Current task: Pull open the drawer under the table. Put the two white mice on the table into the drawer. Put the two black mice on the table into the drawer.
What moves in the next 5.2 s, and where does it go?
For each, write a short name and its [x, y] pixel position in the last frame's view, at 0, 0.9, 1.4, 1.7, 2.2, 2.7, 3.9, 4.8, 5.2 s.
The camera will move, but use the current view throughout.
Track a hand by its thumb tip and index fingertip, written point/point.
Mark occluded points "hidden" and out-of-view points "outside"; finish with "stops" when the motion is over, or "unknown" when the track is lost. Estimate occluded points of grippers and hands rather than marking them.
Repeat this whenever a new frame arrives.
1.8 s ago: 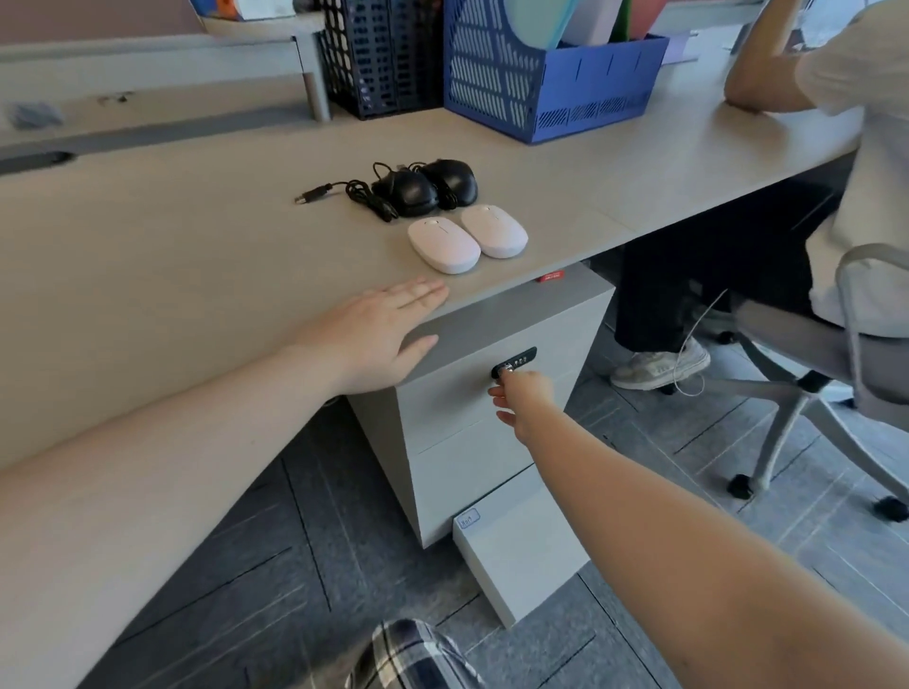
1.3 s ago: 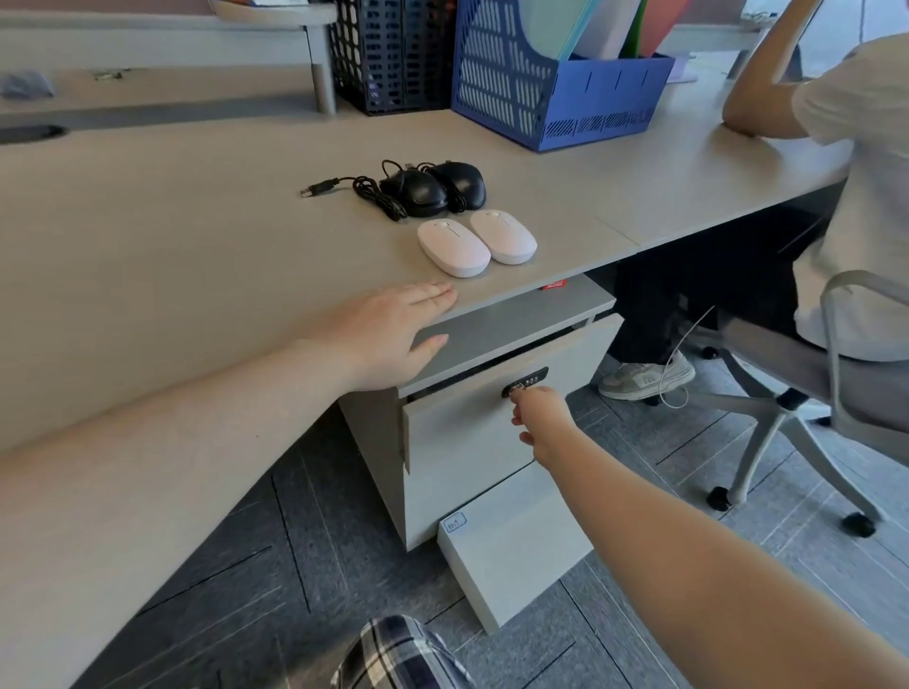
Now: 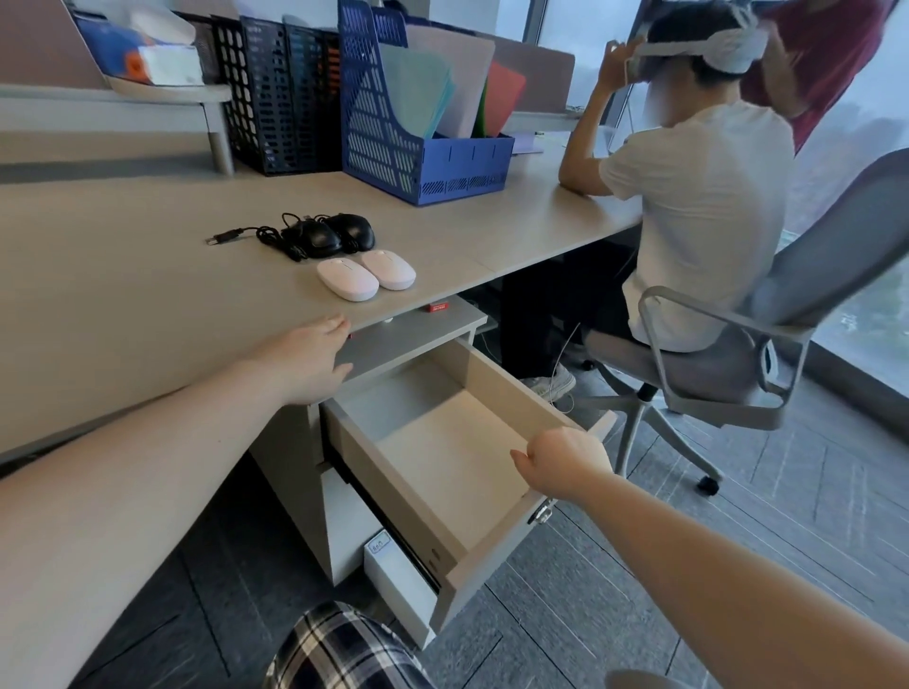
white wireless mouse: [347, 278] [347, 278] [353, 278] [383, 297] [422, 402] hidden [413, 439] stops
white wireless mouse: [388, 269] [388, 269] [385, 265] [417, 287] [464, 379] [435, 415] [444, 422] stops
black wired mouse: [311, 239] [311, 239] [311, 239] [311, 239] [311, 239] [311, 239] [311, 239] [305, 236] [290, 244]
left hand: [350, 356]/[346, 311] [371, 304]/[334, 258] [390, 295]/[330, 246] [416, 320]/[359, 281] [451, 415]/[404, 375] [433, 455]/[394, 412] [421, 379]/[405, 371] [339, 254]/[328, 219] [321, 252]/[304, 233]
right hand: [515, 442]/[550, 474] [417, 296]/[426, 297] [377, 268]/[395, 252] [408, 302]/[427, 276] [461, 398]/[471, 360] [434, 432]/[445, 407] [442, 352]/[440, 366] [341, 250]/[341, 205] [340, 241]/[347, 220]

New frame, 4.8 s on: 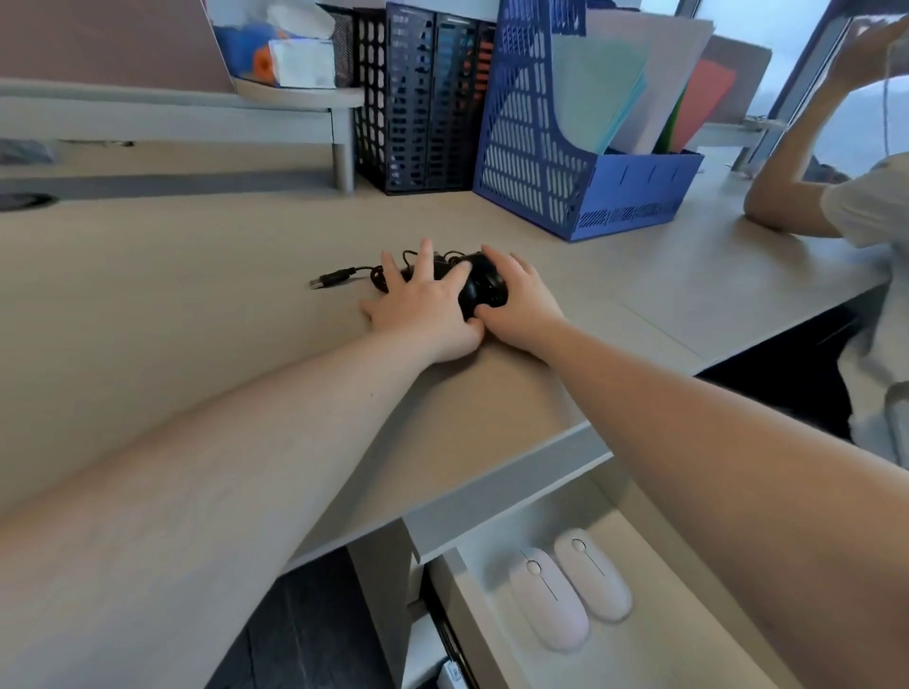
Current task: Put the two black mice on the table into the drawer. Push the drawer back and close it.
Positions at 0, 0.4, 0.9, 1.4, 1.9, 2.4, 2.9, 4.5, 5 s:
grey cabinet drawer: [625, 618] [625, 618] [625, 618] [625, 618] [625, 618] [625, 618] [625, 618] [562, 564] [532, 539]
black wired mouse: [433, 284] [412, 293] [467, 361] [632, 535] [591, 655] [593, 688] outside [516, 564] hidden
black wired mouse: [484, 283] [493, 282] [573, 347] [725, 522] [680, 636] [662, 666] [666, 685] [572, 542] hidden
left hand: [479, 317]/[467, 263] [454, 310]/[433, 280] [528, 398]/[505, 373] [746, 626]/[708, 565] outside/[652, 674] outside/[637, 672] outside/[630, 682] [547, 387]/[499, 346] [548, 380]/[510, 332]
right hand: [479, 308]/[485, 243] [478, 293]/[490, 263] [568, 364]/[567, 314] [718, 561]/[703, 494] [683, 672]/[664, 611] outside/[641, 627] outside/[645, 634] [693, 545]/[668, 558] [635, 490]/[624, 506]

